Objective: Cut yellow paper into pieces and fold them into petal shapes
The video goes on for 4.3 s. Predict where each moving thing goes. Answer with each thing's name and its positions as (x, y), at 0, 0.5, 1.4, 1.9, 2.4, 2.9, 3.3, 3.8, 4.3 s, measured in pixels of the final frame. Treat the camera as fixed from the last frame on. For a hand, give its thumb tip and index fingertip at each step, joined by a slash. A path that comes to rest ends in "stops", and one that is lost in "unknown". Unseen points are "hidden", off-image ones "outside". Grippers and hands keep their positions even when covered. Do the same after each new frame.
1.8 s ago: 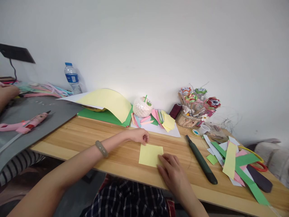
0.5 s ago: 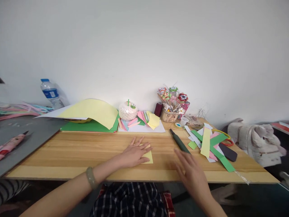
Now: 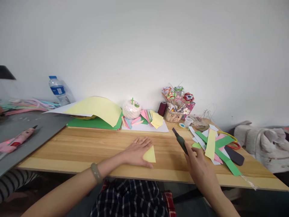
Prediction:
small yellow paper square: (149, 155) (149, 155) (149, 155) (149, 155) (149, 155) (149, 155) (149, 155) (145, 152) (156, 140)
dark green craft knife: (182, 143) (167, 180) (167, 177) (166, 168) (162, 158) (177, 143) (185, 150) stops
left hand: (153, 167)/(154, 142) (151, 152)/(155, 143) unknown
right hand: (186, 156)/(185, 144) (196, 208)/(171, 181) (192, 203)/(172, 178) (178, 182)/(168, 167) (171, 169)/(164, 156) (183, 151)/(181, 143) (151, 164)/(148, 152) (145, 171)/(146, 161) (158, 145)/(163, 152)

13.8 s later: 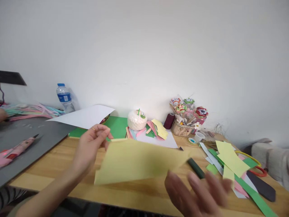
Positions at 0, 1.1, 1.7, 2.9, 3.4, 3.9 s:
large yellow paper sheet: (140, 160) (148, 164) (123, 182) (109, 176) (126, 166) (126, 164)
left hand: (113, 130)/(110, 132) (97, 173)/(98, 171) (73, 182)/(81, 165) unknown
right hand: (170, 168)/(164, 163) outside (159, 215)/(149, 211) (163, 186)/(151, 173) (164, 188)/(157, 185) (157, 176)/(152, 166)

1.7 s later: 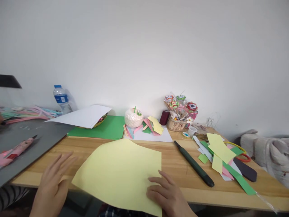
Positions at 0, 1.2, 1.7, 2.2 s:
large yellow paper sheet: (122, 175) (110, 168) (124, 159) (125, 155)
right hand: (155, 197)/(146, 196) (158, 173)/(147, 162) (159, 176)/(154, 174) (153, 166)/(149, 158)

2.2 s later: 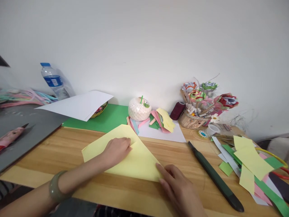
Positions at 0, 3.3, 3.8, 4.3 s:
left hand: (128, 146)/(127, 150) (131, 150)/(138, 143) (129, 151)/(138, 143) (128, 153)/(137, 143)

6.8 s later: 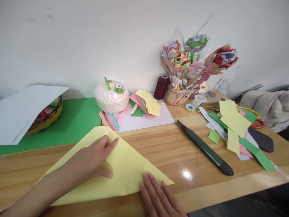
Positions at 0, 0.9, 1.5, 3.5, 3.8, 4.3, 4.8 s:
large yellow paper sheet: (113, 170) (110, 170) (110, 170) (108, 168) (101, 171) (98, 172) (107, 176)
left hand: (110, 168)/(117, 140) (110, 167)/(117, 139) (109, 167)/(116, 140) (107, 161)/(113, 135) outside/(156, 195) outside/(102, 185) outside/(69, 200)
right hand: (144, 204)/(139, 184) outside/(180, 175) (169, 216)/(172, 183) (160, 203)/(149, 182) (160, 202)/(149, 184) (158, 202)/(149, 187) (166, 210)/(161, 195)

